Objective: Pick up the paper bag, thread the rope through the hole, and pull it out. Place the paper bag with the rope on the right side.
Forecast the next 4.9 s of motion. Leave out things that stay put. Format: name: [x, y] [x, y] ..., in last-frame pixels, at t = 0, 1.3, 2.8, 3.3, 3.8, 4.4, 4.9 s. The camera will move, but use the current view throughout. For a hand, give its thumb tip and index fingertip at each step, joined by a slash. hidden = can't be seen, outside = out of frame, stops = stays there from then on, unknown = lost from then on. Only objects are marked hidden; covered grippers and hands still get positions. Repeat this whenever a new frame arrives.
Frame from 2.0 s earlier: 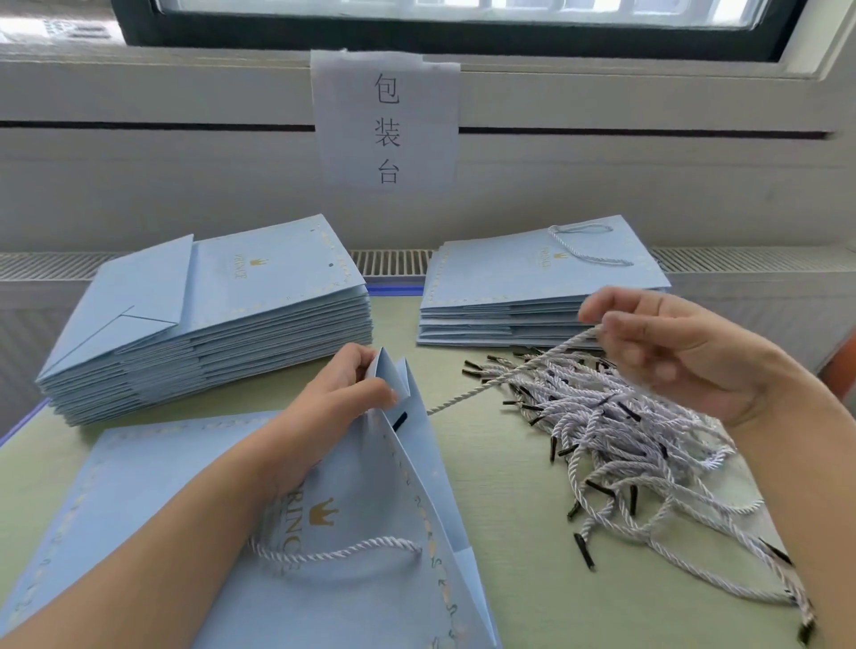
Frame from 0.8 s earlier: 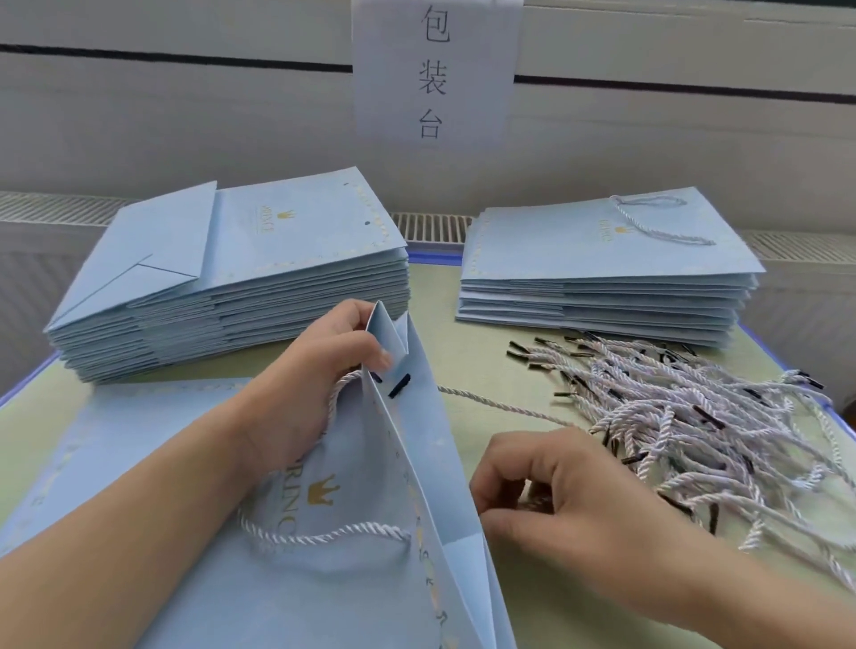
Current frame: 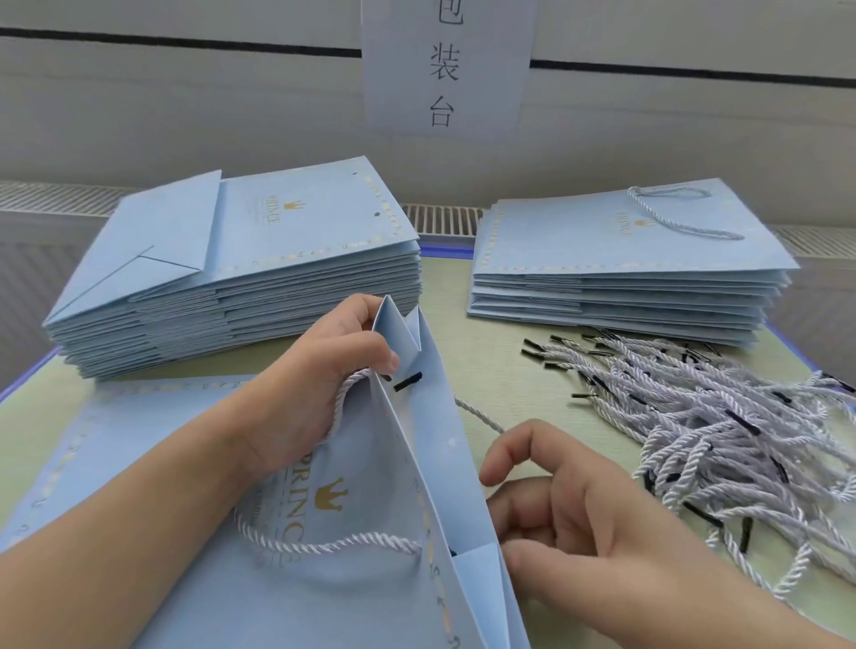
light blue paper bag: [281, 529] [278, 540] [414, 548] [423, 593] [429, 576] [433, 613] [485, 620]
left hand: [394, 371]/[416, 335] [417, 370]/[422, 347] [315, 271]/[288, 292] [366, 360]/[333, 297] [399, 406]/[369, 342] [396, 538]/[378, 433] [472, 566]/[397, 388]
right hand: [498, 565]/[472, 489] [452, 508]/[472, 535] [558, 332]/[503, 338] [458, 362]/[491, 288] [414, 386]/[445, 331] [426, 472]/[470, 394] [503, 361]/[530, 356]

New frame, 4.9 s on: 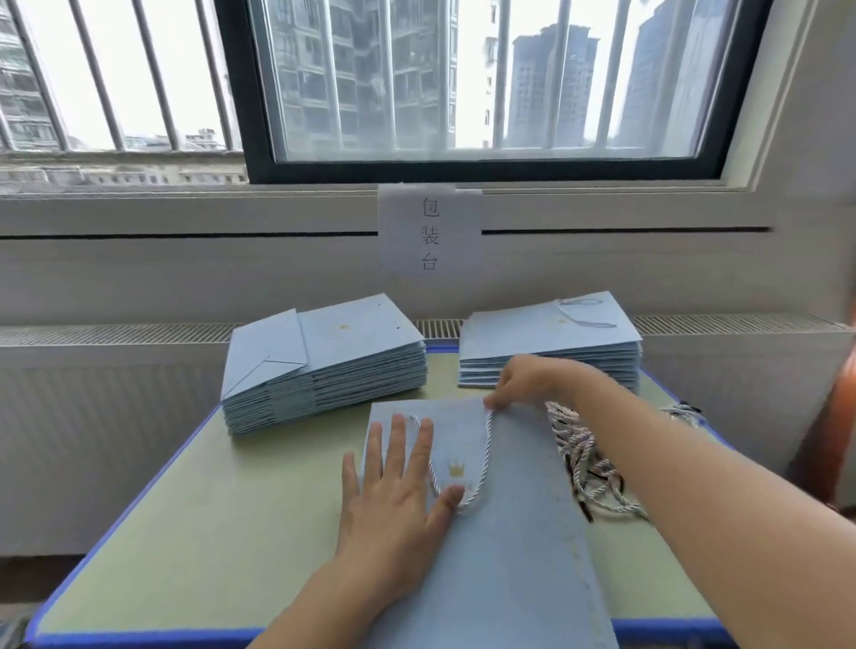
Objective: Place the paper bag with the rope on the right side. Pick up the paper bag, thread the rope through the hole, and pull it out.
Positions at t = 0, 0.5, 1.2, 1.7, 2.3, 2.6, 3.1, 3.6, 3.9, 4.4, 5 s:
light blue paper bag: [481, 535] [541, 290] [541, 301] [544, 323] stops
light blue paper bag: [321, 339] [321, 339] [321, 339] [321, 339] [319, 346] [363, 399] [373, 522] [355, 515] stops
silver twisted rope with black tips: hidden hidden hidden hidden hidden hidden hidden [559, 446] [488, 392] [468, 432] [484, 438]
left hand: [467, 477]/[424, 409] [471, 321]/[442, 295] [479, 318]/[461, 307] [497, 349]/[481, 331] [346, 371]/[362, 363] [440, 446]/[430, 439] [503, 424]/[459, 395] [459, 438]/[468, 412] [447, 438]/[464, 407] [444, 436]/[461, 402] [443, 423]/[460, 401]
right hand: [480, 403]/[498, 403] [645, 253]/[638, 265] [613, 297]/[616, 304] [616, 312]/[630, 314] [490, 323]/[492, 352] [471, 364]/[455, 369] [478, 486]/[477, 477] [528, 451]/[527, 454] [485, 399]/[473, 388] [454, 434]/[456, 441] [447, 440]/[447, 446]

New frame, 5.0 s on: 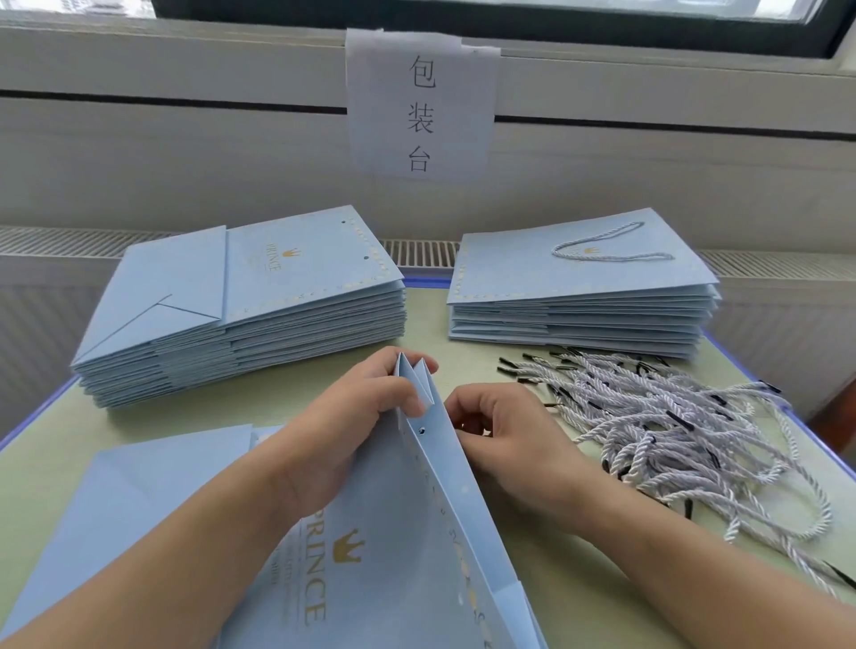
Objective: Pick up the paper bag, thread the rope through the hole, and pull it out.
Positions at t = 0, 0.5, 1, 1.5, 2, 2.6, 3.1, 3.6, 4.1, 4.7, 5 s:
light blue paper bag: [274, 555] [276, 549] [278, 556] [282, 556] [280, 555] [280, 554] [254, 547] [253, 538] [247, 542] [249, 536] [246, 535]
silver twisted rope with black tips: [484, 434] [488, 464] [475, 438] [463, 419] [520, 415] [615, 316] [520, 403] [473, 427] [473, 436] [469, 443] [428, 434]
left hand: [422, 417]/[450, 374] [412, 421]/[445, 384] [412, 406]/[443, 376] [421, 409]/[443, 386] [407, 414]/[441, 395] [425, 397]/[438, 388] [385, 389]/[402, 369] [358, 393]/[390, 359] [354, 393]/[389, 359] [338, 411]/[385, 364] [342, 409]/[383, 364]
right hand: [427, 431]/[427, 444] [447, 434]/[438, 410] [418, 440]/[406, 436] [418, 421]/[412, 423] [521, 405]/[522, 412] [757, 228]/[721, 210] [544, 285]/[538, 331] [451, 513]/[409, 526] [421, 550]/[401, 563] [408, 555]/[395, 558] [435, 556]/[424, 504]

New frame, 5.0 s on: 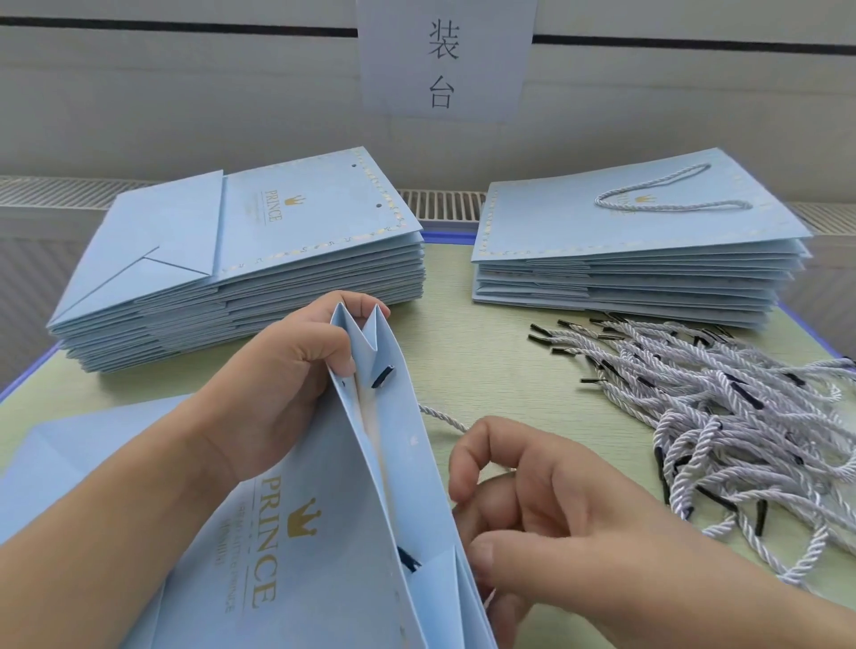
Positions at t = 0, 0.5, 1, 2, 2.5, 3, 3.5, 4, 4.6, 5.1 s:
light blue paper bag: [241, 522] [241, 529] [241, 531] [240, 533] [273, 568] [321, 620] [382, 556] [279, 532] [287, 541] [280, 546]
silver twisted rope with black tips: [449, 420] [507, 433] [518, 437] [548, 469] [474, 504] [387, 545] [423, 506] [370, 559] [360, 566] [360, 572]
silver twisted rope with black tips: hidden hidden hidden hidden hidden hidden hidden hidden [650, 431] outside
left hand: [347, 384]/[397, 331] [368, 395]/[411, 342] [386, 372]/[409, 337] [371, 354]/[407, 356] unknown
right hand: [456, 570]/[444, 505] [401, 575]/[404, 588] [444, 553]/[422, 537] [533, 387]/[501, 391] unknown

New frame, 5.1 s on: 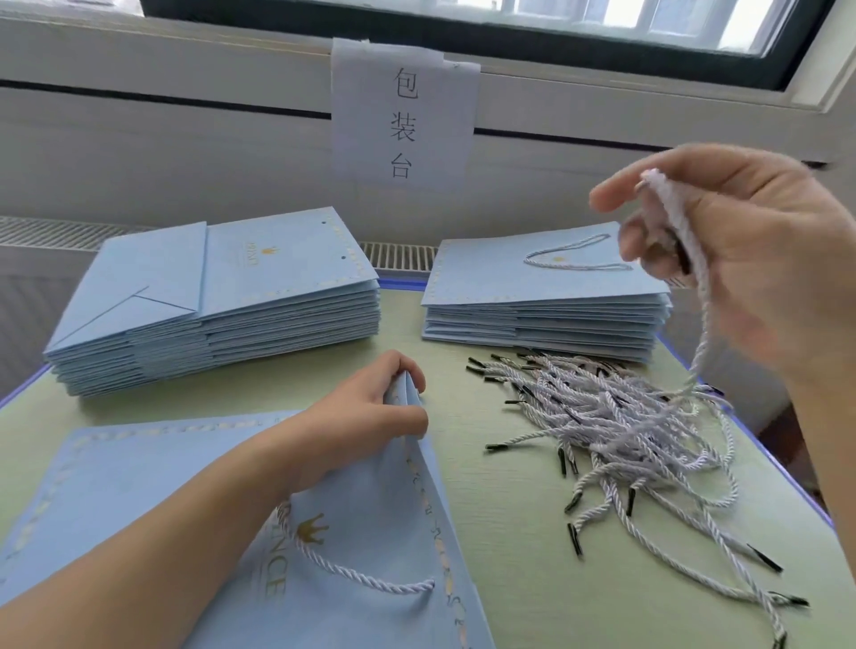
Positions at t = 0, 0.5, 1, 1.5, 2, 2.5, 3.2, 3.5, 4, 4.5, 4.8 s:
silver twisted rope with black tips: [316, 559] [312, 557] [308, 559] [306, 559] [294, 561] [291, 559] [287, 557] stops
silver twisted rope with black tips: [702, 321] [476, 514] [479, 542] [474, 541] [477, 535] [489, 534] [487, 533] [486, 534] [479, 533] [454, 488] [472, 508]
left hand: [424, 426]/[434, 389] [422, 422]/[436, 384] [415, 424]/[432, 386] [410, 424]/[432, 385] [382, 417]/[414, 380] [381, 416]/[406, 377] [375, 416]/[404, 373] [379, 402]/[409, 372] [383, 405]/[410, 376] [380, 404]/[409, 373] [373, 400]/[408, 362]
right hand: [618, 198]/[598, 203] [478, 366]/[462, 379] [478, 388]/[442, 354] [470, 466]/[468, 470] [439, 418]/[440, 423] [408, 429]/[404, 432] [388, 427]/[394, 421] [392, 434]/[400, 403] [383, 430]/[385, 434] [430, 365]/[415, 347] [409, 437]/[398, 365]

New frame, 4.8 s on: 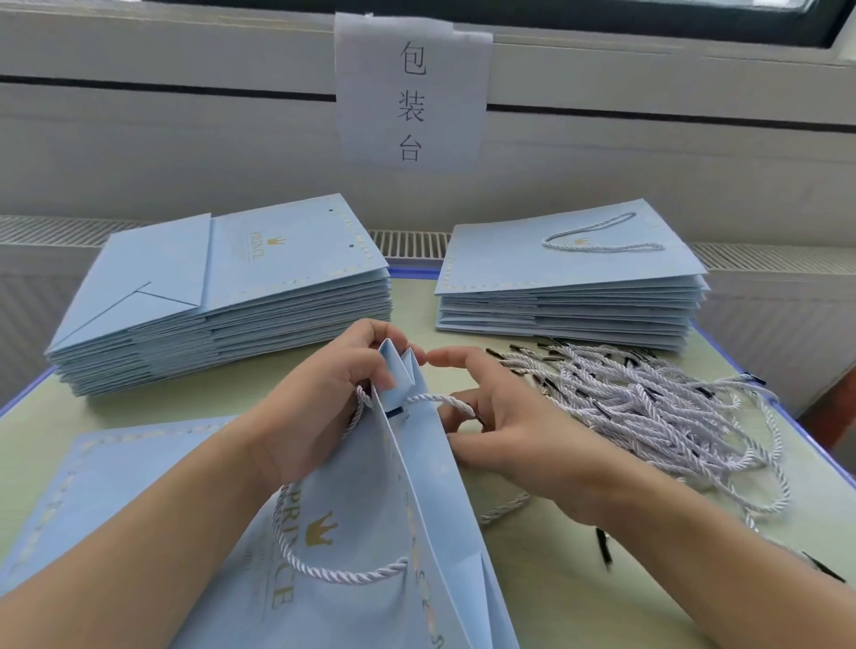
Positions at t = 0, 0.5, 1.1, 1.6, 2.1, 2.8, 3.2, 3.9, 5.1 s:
light blue paper bag: [258, 538] [251, 533] [250, 537] [246, 532] [253, 525] [252, 532] [255, 534] [253, 534] [292, 516]
silver twisted rope with black tips: [296, 562] [295, 550] [293, 550] [280, 540] [283, 541] [297, 547] [299, 552] [291, 541] [297, 463]
silver twisted rope with black tips: [495, 513] [519, 384] [594, 302] [471, 412] [462, 425] [472, 432] [483, 434] [491, 490] hidden
left hand: [385, 397]/[421, 355] [381, 389]/[406, 353] [382, 393]/[408, 357] [356, 378]/[385, 334] [358, 385]/[389, 341] [377, 398]/[402, 352] [377, 405]/[402, 353] [364, 380]/[389, 332] [364, 269]/[370, 253]
right hand: [424, 436]/[411, 359] [545, 359]/[518, 366] [813, 198]/[778, 187] [446, 521]/[421, 522] [404, 552]/[385, 521] [435, 521]/[404, 568] [422, 546]/[393, 547] [448, 365]/[423, 332] [545, 294]/[446, 341]

